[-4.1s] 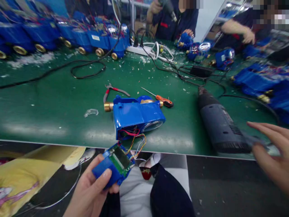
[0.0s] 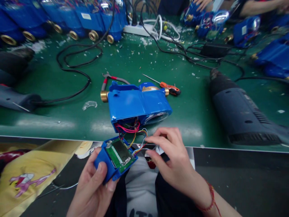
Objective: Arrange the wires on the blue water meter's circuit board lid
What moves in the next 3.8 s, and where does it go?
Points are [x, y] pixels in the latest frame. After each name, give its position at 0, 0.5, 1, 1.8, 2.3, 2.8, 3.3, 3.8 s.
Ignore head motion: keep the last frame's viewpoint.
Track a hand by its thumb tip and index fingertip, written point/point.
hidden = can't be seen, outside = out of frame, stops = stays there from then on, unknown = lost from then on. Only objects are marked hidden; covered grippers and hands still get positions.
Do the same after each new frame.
blue lid with circuit board and display: [116, 158] [117, 158] [108, 155] [113, 158] [116, 160] [113, 158] stops
left hand: [112, 164]/[108, 150] [106, 165]/[107, 154] [102, 167]/[100, 151] [109, 169]/[101, 160] [105, 168]/[102, 156] [108, 169]/[103, 155] [104, 166]/[102, 152] [108, 165]/[103, 153]
right hand: [150, 148]/[147, 143] [167, 142]/[165, 164] [168, 134]/[166, 141] [147, 147]/[139, 148] [142, 144]/[140, 153] [142, 143]/[138, 144] [153, 135]/[153, 145] [163, 139]/[163, 144]

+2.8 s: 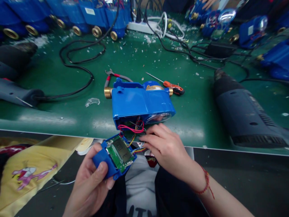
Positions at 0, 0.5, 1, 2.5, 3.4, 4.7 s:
left hand: [111, 166]/[105, 153] [107, 163]/[104, 150] [111, 163]/[106, 151] [103, 158]/[106, 146] [108, 160]/[109, 149] [113, 165]/[106, 155]
right hand: [144, 142]/[140, 142] [157, 134]/[156, 144] [167, 138]/[167, 144] [172, 125]/[171, 129] [153, 142]/[144, 145] [159, 141]/[156, 150]

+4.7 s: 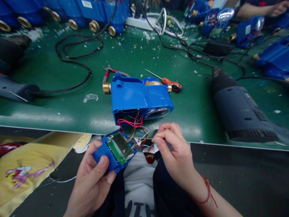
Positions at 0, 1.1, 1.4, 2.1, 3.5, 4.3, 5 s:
left hand: [112, 158]/[105, 150] [115, 159]/[114, 146] [110, 160]/[103, 150] [112, 156]/[107, 148] [115, 162]/[103, 154] [118, 163]/[104, 156] [119, 161]/[106, 157]
right hand: [157, 136]/[155, 145] [150, 143]/[145, 147] [171, 133]/[165, 140] [150, 136]/[148, 142] [146, 142]/[145, 146] [144, 145]/[139, 150] [141, 144]/[141, 149]

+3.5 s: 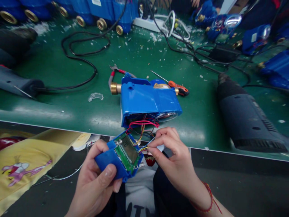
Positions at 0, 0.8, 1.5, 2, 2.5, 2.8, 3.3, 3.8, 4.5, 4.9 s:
blue lid with circuit board and display: [122, 157] [123, 157] [124, 156] [124, 155] [124, 155] [124, 155] [126, 157] [126, 157] [127, 156] [129, 156]
left hand: [123, 166]/[109, 156] [126, 168]/[110, 159] [126, 165]/[111, 160] [124, 164]/[110, 156] [126, 166]/[109, 157] [125, 166]/[110, 157] [125, 168]/[109, 158] [124, 168]/[112, 159] [124, 164]/[114, 156] [128, 167]/[116, 157]
right hand: [151, 145]/[151, 150] [150, 149]/[145, 154] [147, 147]/[146, 152] [151, 148]/[147, 153] [148, 151]/[146, 154] [149, 149]/[148, 153] [149, 148]/[149, 153] [148, 149]/[147, 150] [144, 151]/[149, 151] [149, 148]/[153, 149]

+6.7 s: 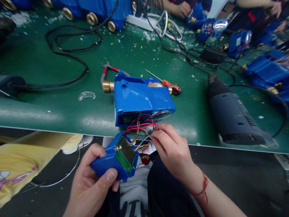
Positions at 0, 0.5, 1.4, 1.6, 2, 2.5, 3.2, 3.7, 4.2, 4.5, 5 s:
blue lid with circuit board and display: [119, 158] [115, 156] [114, 155] [115, 155] [113, 154] [115, 154] [144, 158] [144, 160] stops
bunch of thin colored wires: [142, 135] [141, 134] [140, 134] [140, 134] [139, 134] [139, 134] [143, 136] [143, 130] [146, 132] [146, 131] [146, 129]
left hand: [122, 167]/[102, 160] [117, 162]/[100, 154] [112, 161]/[100, 156] [110, 162]/[100, 156] [112, 160]/[103, 154] [111, 157]/[105, 146] [136, 158]/[147, 150] [148, 140]/[149, 135] [148, 141]/[146, 144] [146, 138]/[149, 141] [149, 137]/[150, 142]
right hand: [155, 137]/[150, 137] [154, 135]/[151, 136] [154, 137]/[148, 140] [153, 137]/[150, 141] [152, 138]/[154, 144] [155, 140]/[152, 147] [152, 148]/[146, 146] [153, 140]/[151, 143] [151, 138]/[145, 142] [153, 136]/[149, 141] [152, 131]/[153, 136]

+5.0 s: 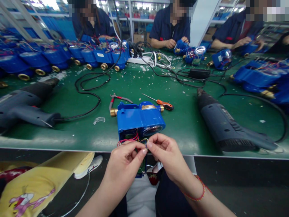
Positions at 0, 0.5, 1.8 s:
blue lid with circuit board and display: [140, 169] [138, 166] [135, 163]
left hand: [145, 149]/[147, 153] [140, 143]/[139, 149] unknown
right hand: [145, 143]/[149, 148] [148, 143]/[151, 149] [149, 143]/[150, 154]

